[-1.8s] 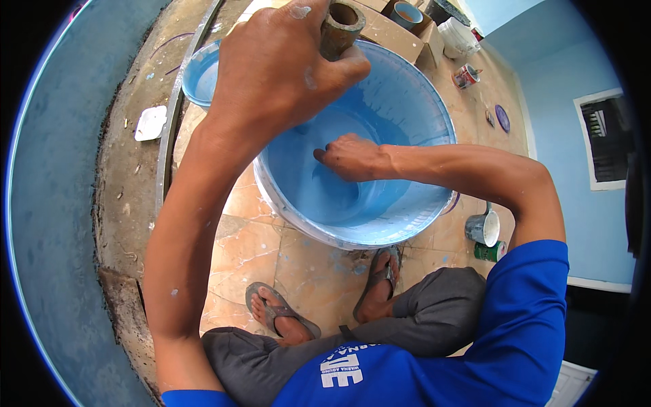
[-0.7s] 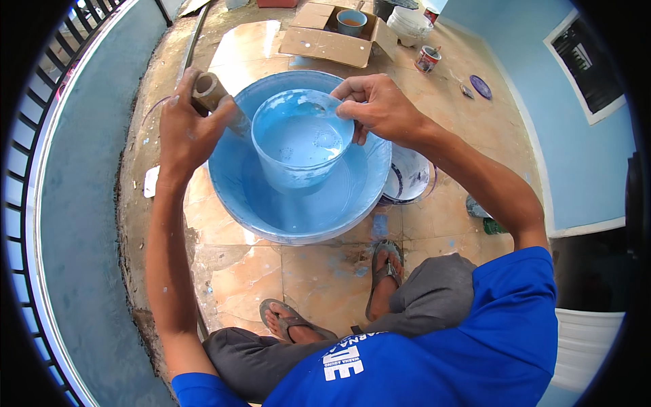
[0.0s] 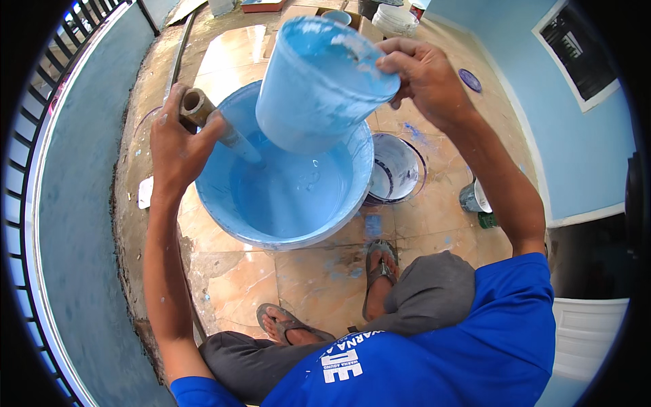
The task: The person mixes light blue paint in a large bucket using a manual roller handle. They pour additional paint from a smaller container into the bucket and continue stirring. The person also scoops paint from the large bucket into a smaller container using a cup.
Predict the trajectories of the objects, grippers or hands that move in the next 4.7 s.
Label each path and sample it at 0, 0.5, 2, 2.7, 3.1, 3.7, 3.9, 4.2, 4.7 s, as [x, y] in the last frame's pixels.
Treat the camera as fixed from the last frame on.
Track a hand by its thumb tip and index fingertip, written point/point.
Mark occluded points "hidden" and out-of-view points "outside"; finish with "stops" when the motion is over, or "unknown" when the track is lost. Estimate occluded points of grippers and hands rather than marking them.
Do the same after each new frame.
small light blue plastic cup: [320, 86] [432, 118] [395, 163] [398, 156] [401, 141] [399, 158] stops
left hand: [217, 113]/[201, 102] [202, 116]/[191, 106] [190, 117]/[184, 108] [201, 113]/[192, 105] [206, 114]/[198, 104] [206, 117]/[199, 106] [210, 118]/[200, 105] stops
right hand: [383, 60]/[371, 60] [468, 103]/[460, 101] [359, 158]/[357, 158] [380, 163]/[380, 159] [400, 161]/[400, 159] [391, 185]/[385, 177] stops

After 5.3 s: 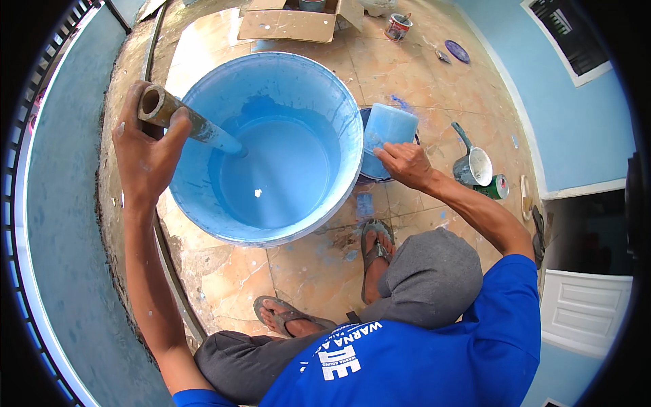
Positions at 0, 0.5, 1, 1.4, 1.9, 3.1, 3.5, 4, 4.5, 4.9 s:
paint-coated bamboo stirring stick: [198, 127] [198, 128] [195, 128] [199, 128] [193, 130] [189, 120] [183, 120] [184, 124] [184, 129] [191, 130]
small light blue plastic cup: [389, 130] [389, 131] [395, 115] [413, 111] [294, 106] [282, 171] [260, 132] [266, 127] [396, 41] [414, 118]
left hand: [179, 111]/[166, 94] [179, 111]/[167, 94] [173, 115]/[161, 104] [172, 115]/[162, 103] [179, 113]/[165, 104] [191, 105]/[173, 78] [176, 102]/[162, 89] [164, 109]/[155, 97] [153, 116]/[145, 102] [151, 116]/[143, 103]
right hand: [386, 157]/[381, 153] [387, 156]/[380, 153] [404, 124]/[400, 117] [439, 106]/[443, 98] [323, 60]/[319, 47] [286, 147]/[285, 141] [292, 101]/[304, 99] [311, 100]/[318, 104] [465, 32]/[454, 32] [443, 111]/[451, 113]

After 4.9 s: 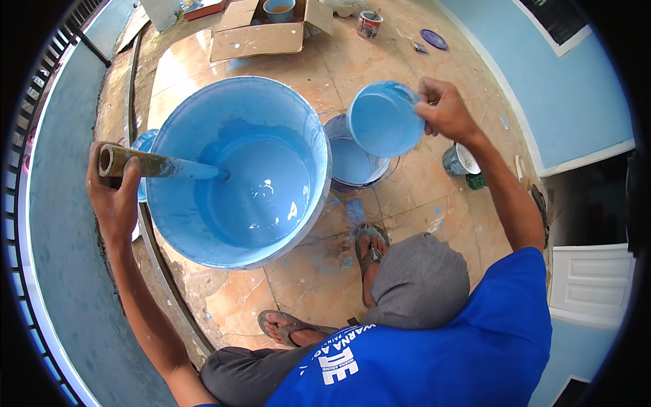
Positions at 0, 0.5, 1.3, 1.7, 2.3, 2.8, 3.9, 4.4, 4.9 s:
paint-coated bamboo stirring stick: [168, 167] [171, 169] [173, 169] [181, 173] [207, 183] [210, 185] [203, 181] [197, 187] [156, 188]
small light blue plastic cup: [386, 119] [363, 128] [370, 113] [372, 105] [364, 116] [360, 127] [357, 148] [361, 127] [265, 96]
left hand: [130, 160]/[120, 148] [132, 163]/[121, 150] [134, 165]/[123, 151] [153, 177]/[141, 159] [199, 193]/[182, 170] [212, 195]/[194, 173] [193, 194]/[176, 167] [199, 198]/[182, 172] [140, 188]/[124, 173]
right hand: [415, 107]/[424, 108] [386, 135]/[391, 133] [388, 140]/[400, 144] [393, 138]/[407, 145] [381, 147]/[389, 154] [379, 151]/[385, 158] [372, 164]/[378, 170] [381, 138]/[388, 144] [311, 63]/[316, 60]

